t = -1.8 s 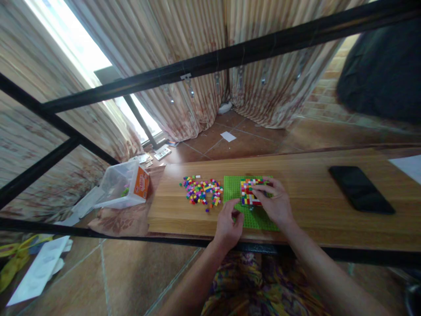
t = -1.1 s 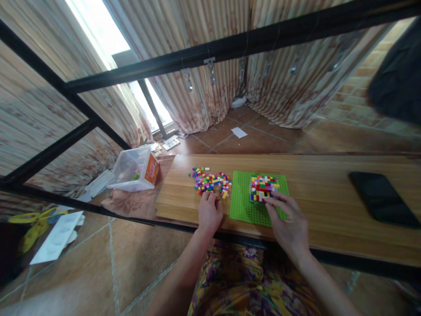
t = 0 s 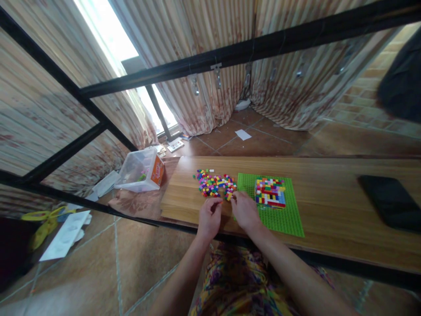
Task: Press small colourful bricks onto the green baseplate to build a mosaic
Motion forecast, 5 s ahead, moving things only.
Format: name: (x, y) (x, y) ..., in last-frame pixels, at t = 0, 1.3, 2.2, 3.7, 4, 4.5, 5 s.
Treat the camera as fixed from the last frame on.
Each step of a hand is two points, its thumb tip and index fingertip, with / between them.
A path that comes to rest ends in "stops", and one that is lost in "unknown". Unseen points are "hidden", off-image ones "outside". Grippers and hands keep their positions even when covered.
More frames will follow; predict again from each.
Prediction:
tiny orange brick: hidden (234, 203) (240, 205) (272, 190) (271, 189) (270, 190) hidden
left hand: (219, 205)/(223, 201) (234, 205)/(233, 200) (239, 210)/(242, 203) (243, 216)/(245, 215) (243, 216)/(245, 216) (243, 216)/(246, 216) (220, 204)/(224, 203)
right hand: (233, 198)/(229, 199) (236, 202)/(234, 205) (243, 206)/(239, 208) (274, 187)/(272, 190) (273, 186)/(272, 189) (273, 189)/(270, 191) (278, 201)/(273, 198)

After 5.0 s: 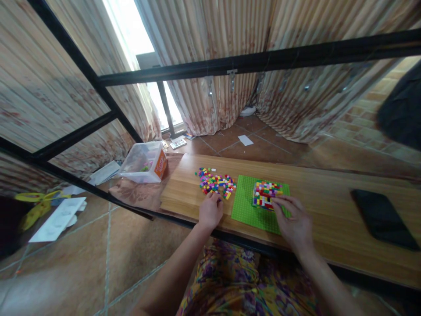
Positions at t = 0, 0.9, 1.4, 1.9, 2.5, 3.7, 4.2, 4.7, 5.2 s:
left hand: (219, 202)/(222, 201) (232, 211)/(236, 211) (229, 208)/(229, 207) (229, 210)/(231, 210) (229, 210)/(233, 214) stops
right hand: (275, 203)/(270, 201) (272, 219)/(267, 217) (306, 253)/(301, 249) (295, 269)/(289, 264) (271, 194)/(267, 196) (262, 191)/(256, 189) (262, 190)/(259, 188) (263, 187)/(265, 183) (261, 186)/(263, 183)

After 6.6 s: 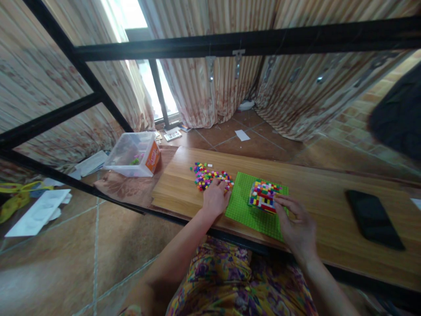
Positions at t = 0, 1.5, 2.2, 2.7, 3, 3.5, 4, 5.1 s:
small white brick: hidden (257, 211) (264, 208) (266, 190) (260, 191) (260, 188) (260, 189) hidden
left hand: (229, 190)/(227, 188) (256, 214)/(259, 214) (263, 214)/(268, 211) (240, 208)/(244, 201) (241, 209)/(245, 202) (240, 209)/(245, 203) stops
right hand: (277, 204)/(273, 201) (259, 216)/(255, 213) (266, 213)/(263, 211) (269, 192)/(266, 192) (263, 191)/(261, 191) (262, 187)/(262, 191) (264, 193)/(259, 192) (285, 220)/(282, 213)

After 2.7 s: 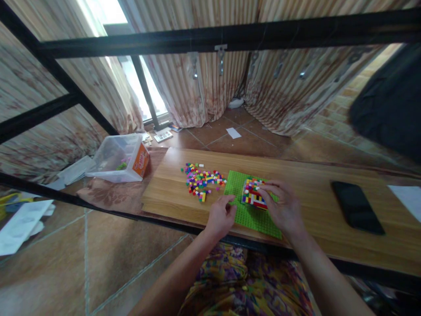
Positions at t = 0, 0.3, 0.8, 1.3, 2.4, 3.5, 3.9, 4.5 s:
long yellow brick: (203, 197) (203, 197) (203, 197) (203, 197) (203, 197) (231, 206) (243, 211) (275, 206)
left hand: (233, 207)/(236, 200) (234, 208)/(237, 201) (233, 208)/(237, 202) (233, 208)/(237, 203) (231, 207)/(236, 202) (202, 196)/(201, 194) (238, 213)/(239, 203) (237, 207)/(241, 201)
right hand: (260, 190)/(257, 190) (254, 188)/(253, 189) (254, 185)/(253, 188) (256, 191)/(251, 190) (277, 215)/(274, 209) (275, 216)/(271, 211) (266, 220)/(260, 211) (277, 207)/(270, 206)

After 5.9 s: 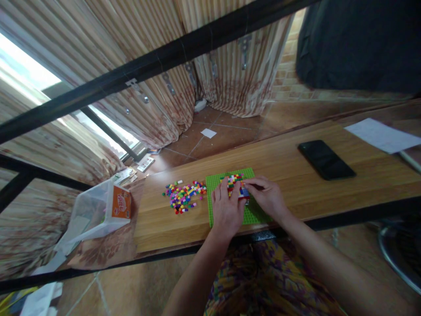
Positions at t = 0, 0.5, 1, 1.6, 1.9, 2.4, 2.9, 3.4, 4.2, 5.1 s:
pile of loose colourful bricks: (184, 195) (184, 195) (184, 195) (184, 195) (184, 195) (189, 194) (194, 192) (184, 202) stops
left hand: (243, 199)/(240, 182) (243, 199)/(241, 183) (243, 200)/(241, 182) (218, 232)/(214, 215) (216, 232)/(212, 213) (172, 191)/(162, 187) (193, 192)/(189, 185) (206, 187)/(206, 185) (187, 184)/(188, 185) (221, 201)/(222, 199)
right hand: (245, 184)/(241, 184) (243, 179)/(242, 177) (245, 179)/(242, 180) (263, 205)/(262, 200) (260, 207)/(262, 199) (264, 209)/(264, 201) (267, 209)/(266, 205) (266, 207)/(265, 204) (265, 207)/(264, 203) (265, 206)/(262, 203)

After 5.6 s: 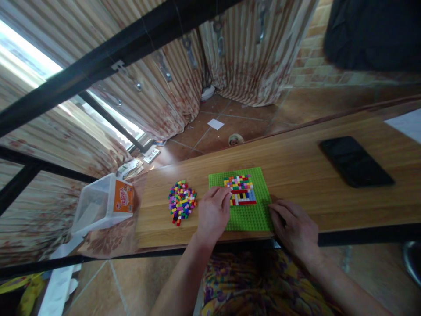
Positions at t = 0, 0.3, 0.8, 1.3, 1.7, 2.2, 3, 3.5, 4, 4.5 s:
left hand: (229, 194)/(235, 194) (230, 193)/(233, 193) (229, 193)/(228, 183) (232, 193)/(225, 183) (227, 188)/(225, 182) (228, 188)/(225, 182) (228, 181)/(226, 173) (225, 183)/(229, 175) (225, 185)/(229, 178) (226, 184)/(230, 178)
right hand: (271, 211)/(269, 207) (272, 211)/(269, 207) (271, 211)/(270, 208) (271, 210)/(270, 208) (272, 211)/(271, 208) (273, 212)/(269, 208) (271, 211)/(270, 207) (261, 173)/(260, 165) (246, 178)/(240, 173) (245, 179)/(240, 174)

